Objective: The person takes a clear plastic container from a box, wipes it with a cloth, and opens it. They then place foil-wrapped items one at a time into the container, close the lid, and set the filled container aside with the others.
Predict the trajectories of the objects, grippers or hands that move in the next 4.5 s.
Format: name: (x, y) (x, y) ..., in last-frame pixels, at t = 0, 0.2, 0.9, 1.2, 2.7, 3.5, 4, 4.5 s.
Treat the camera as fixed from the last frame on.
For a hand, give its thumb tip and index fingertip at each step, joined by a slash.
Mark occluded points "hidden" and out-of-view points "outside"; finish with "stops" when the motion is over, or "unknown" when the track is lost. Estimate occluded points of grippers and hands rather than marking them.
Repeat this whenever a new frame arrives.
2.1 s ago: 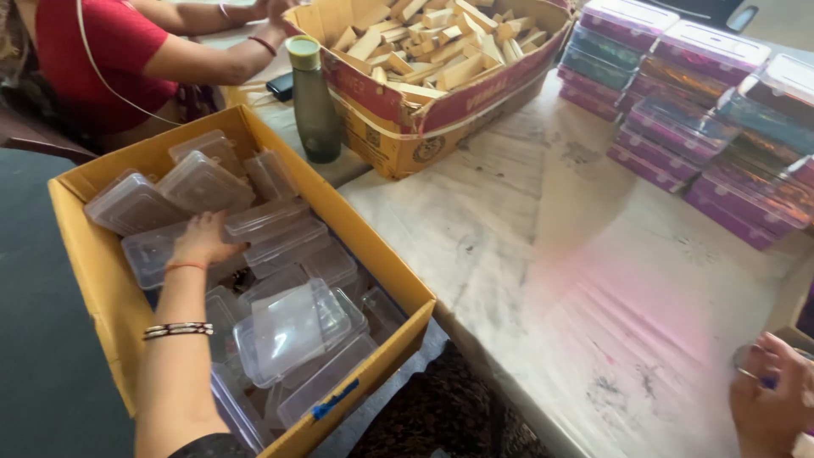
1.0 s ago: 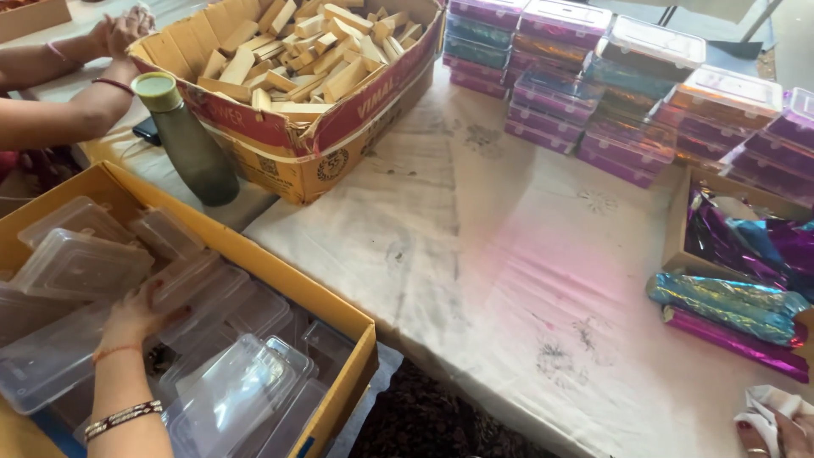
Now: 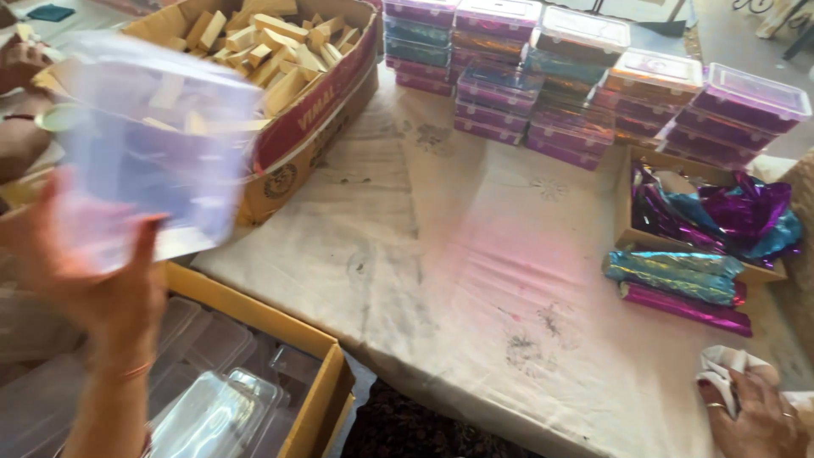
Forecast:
clear plastic container with hinged lid: (298, 196) (400, 141) (533, 265) (497, 250) (514, 223) (546, 241) (537, 244) (520, 236)
white wiping cloth: (735, 374) (735, 374) (735, 374) (735, 374) (545, 202) (583, 219) (539, 219) (568, 250)
right hand: (704, 391)/(733, 372) (707, 393)/(736, 375) (718, 394)/(747, 378) (722, 396)/(748, 381) (529, 214)/(534, 186) (569, 230)/(582, 201) (524, 243)/(533, 209) (584, 233)/(571, 213)

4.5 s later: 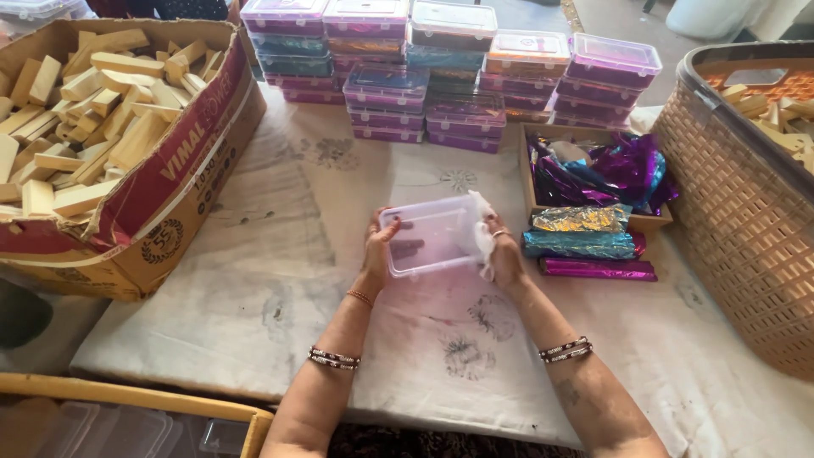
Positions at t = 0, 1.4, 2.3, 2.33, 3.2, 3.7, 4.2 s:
clear plastic container with hinged lid: (434, 237) (459, 230) (429, 228) (434, 228) (477, 241) (434, 230) (449, 253)
white wiping cloth: (485, 235) (497, 251) (479, 233) (484, 233) (427, 233) (483, 213) (488, 225)
left hand: (398, 220)/(398, 210) (424, 237)/(415, 230) (404, 219)/(374, 192) (406, 222)/(388, 199) (440, 261)/(432, 226) (406, 219)/(401, 197) (411, 221)/(417, 212)
right hand: (490, 221)/(475, 204) (504, 211)/(476, 206) (482, 217)/(476, 212) (487, 214)/(482, 210) (427, 253)/(422, 222) (485, 222)/(487, 195) (504, 208)/(476, 202)

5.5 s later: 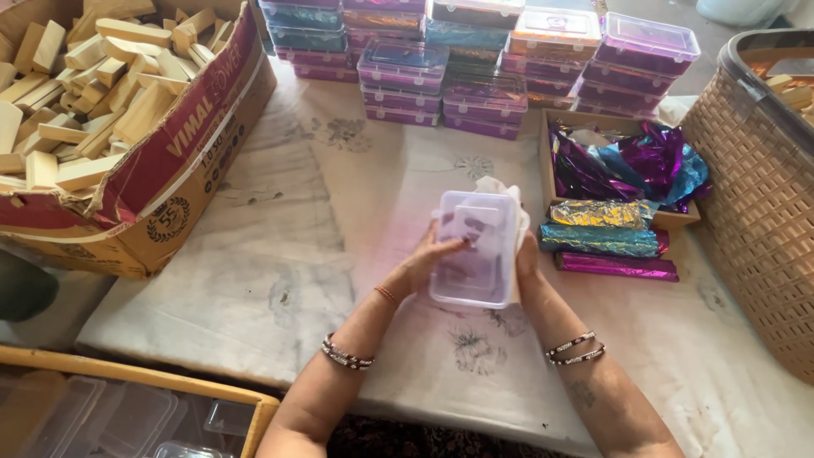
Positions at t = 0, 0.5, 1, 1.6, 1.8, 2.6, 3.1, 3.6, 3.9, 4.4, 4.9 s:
clear plastic container with hinged lid: (473, 249) (408, 200) (467, 236) (479, 235) (473, 237) (461, 239) (441, 209) (442, 216) (406, 193) (456, 227) (405, 191)
white wiping cloth: (509, 216) (458, 264) (517, 219) (471, 200) (498, 194) (510, 227) (474, 249) (481, 252) (450, 266) (505, 224) (452, 233)
left hand: (461, 239)/(452, 211) (394, 198)/(372, 185) (453, 233)/(432, 185) (456, 235)/(444, 207) (458, 235)/(447, 206) (421, 206)/(429, 205) (397, 200)/(399, 195) (433, 216)/(427, 198) (399, 198)/(388, 186) (427, 212)/(405, 185) (387, 192)/(366, 184)
right hand: (515, 207)/(493, 192) (468, 226)/(453, 216) (512, 207)/(516, 193) (453, 234)/(454, 201) (484, 215)/(490, 188) (516, 205)/(489, 200) (506, 212)/(488, 196) (489, 223)/(472, 207) (466, 226)/(449, 215) (509, 205)/(505, 199) (445, 256)/(449, 245)

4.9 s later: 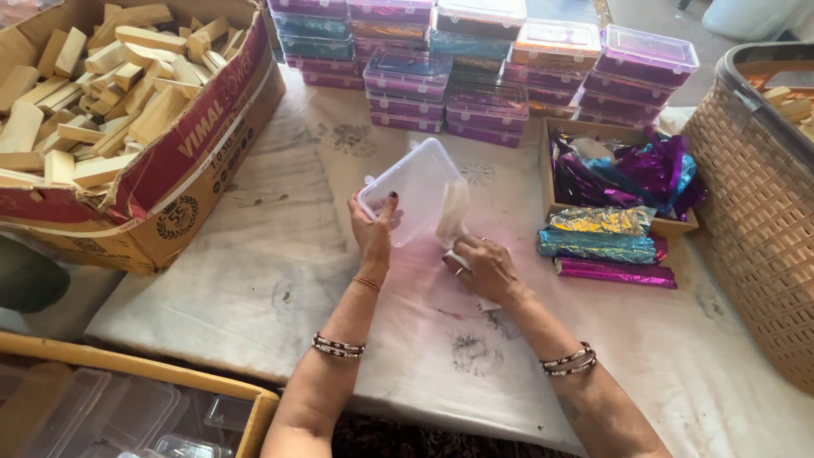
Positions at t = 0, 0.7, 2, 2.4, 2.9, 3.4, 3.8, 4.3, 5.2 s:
clear plastic container with hinged lid: (410, 193) (479, 284) (460, 225) (400, 188) (459, 228) (466, 237) (463, 246) (433, 209) (416, 201)
white wiping cloth: (455, 235) hidden (491, 251) (468, 256) (480, 225) (499, 208) (515, 226) (487, 242) (470, 255)
left hand: (392, 195)/(371, 187) (444, 247)/(461, 241) (416, 210)/(434, 201) (377, 191)/(363, 191) (436, 219)/(426, 196) (447, 225)/(438, 206) (430, 222)/(432, 209) (398, 203)/(394, 194) (406, 202)/(373, 184)
right hand: (449, 258)/(453, 247) (466, 243)/(465, 220) (488, 225)/(497, 213) (459, 281)/(445, 243) (487, 231)/(489, 205) (490, 217)/(494, 192) (523, 204)/(498, 197) (504, 211)/(477, 206) (472, 222)/(465, 210)

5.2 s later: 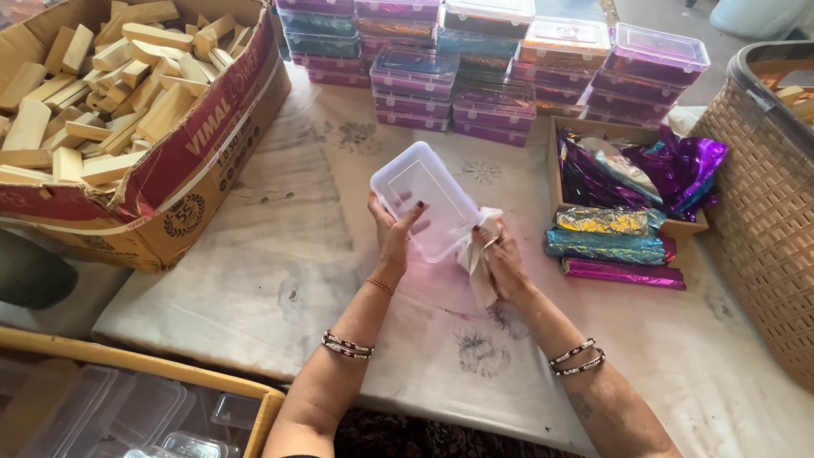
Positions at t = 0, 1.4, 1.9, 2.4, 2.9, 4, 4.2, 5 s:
clear plastic container with hinged lid: (426, 202) (492, 238) (466, 226) (480, 213) (441, 183) (458, 212) (487, 218) (485, 226)
white wiping cloth: (480, 257) (533, 214) (507, 236) (518, 243) (470, 244) (511, 260) (528, 245) (546, 230)
left hand: (416, 203)/(382, 185) (468, 239)/(461, 209) (431, 218)/(428, 195) (448, 220)/(435, 204) (406, 196)/(407, 190) (455, 227)/(401, 168) (448, 234)/(428, 171) (423, 209)/(437, 205)
right hand: (482, 225)/(475, 212) (529, 208)/(532, 192) (529, 210)/(499, 205) (532, 212)/(513, 209) (465, 246)/(471, 231) (503, 225)/(503, 218) (541, 209)/(537, 208) (541, 210)/(555, 197)

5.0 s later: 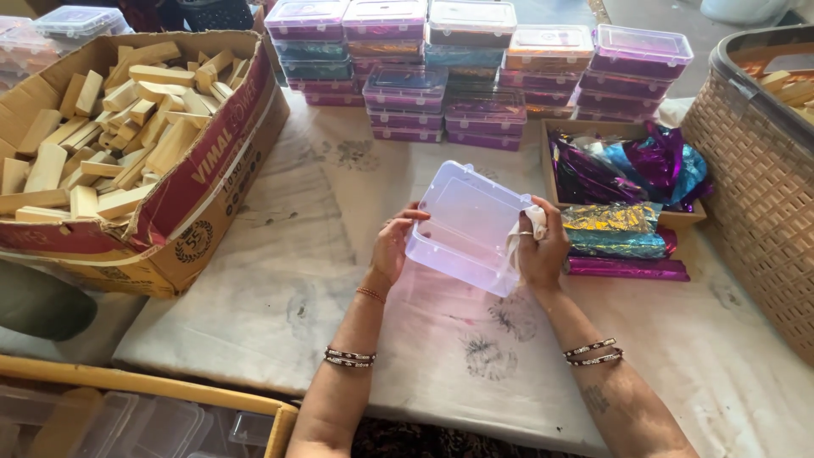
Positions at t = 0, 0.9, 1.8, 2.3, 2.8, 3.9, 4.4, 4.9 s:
clear plastic container with hinged lid: (468, 233) (458, 220) (465, 222) stops
white wiping cloth: (529, 232) (521, 278) (682, 324) (701, 314) (684, 307) (688, 252) (703, 236) (706, 234)
left hand: (408, 220)/(422, 216) (423, 240)/(412, 198) (432, 231)/(431, 213) (449, 235)/(453, 223) stops
right hand: (522, 213)/(534, 199) (545, 268)/(556, 250) (683, 324)/(695, 282) (663, 333)/(670, 324) (673, 316)/(690, 310) (694, 233)/(705, 225) (690, 249)/(696, 234) (710, 250)/(702, 244)

